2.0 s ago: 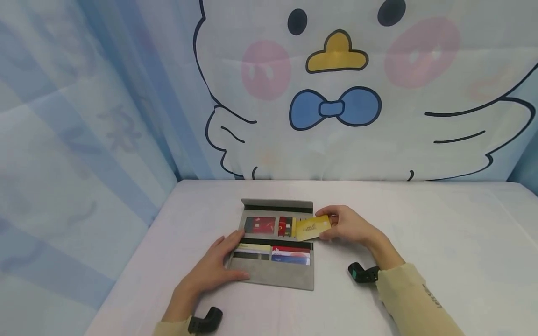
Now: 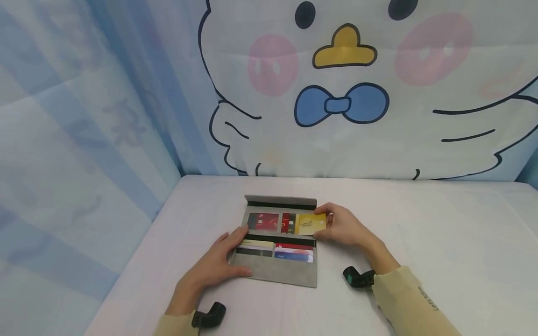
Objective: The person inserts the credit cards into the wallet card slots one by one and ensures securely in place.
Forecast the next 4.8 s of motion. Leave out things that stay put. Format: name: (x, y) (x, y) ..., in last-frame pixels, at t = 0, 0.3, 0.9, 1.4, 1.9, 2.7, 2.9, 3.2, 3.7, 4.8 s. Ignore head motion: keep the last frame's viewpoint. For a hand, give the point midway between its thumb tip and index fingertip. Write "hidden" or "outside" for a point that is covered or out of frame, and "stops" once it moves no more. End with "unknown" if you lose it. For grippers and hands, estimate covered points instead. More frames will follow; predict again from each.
right hand: (316, 222) (313, 223) (323, 223) (320, 224) (311, 225) (304, 225) stops

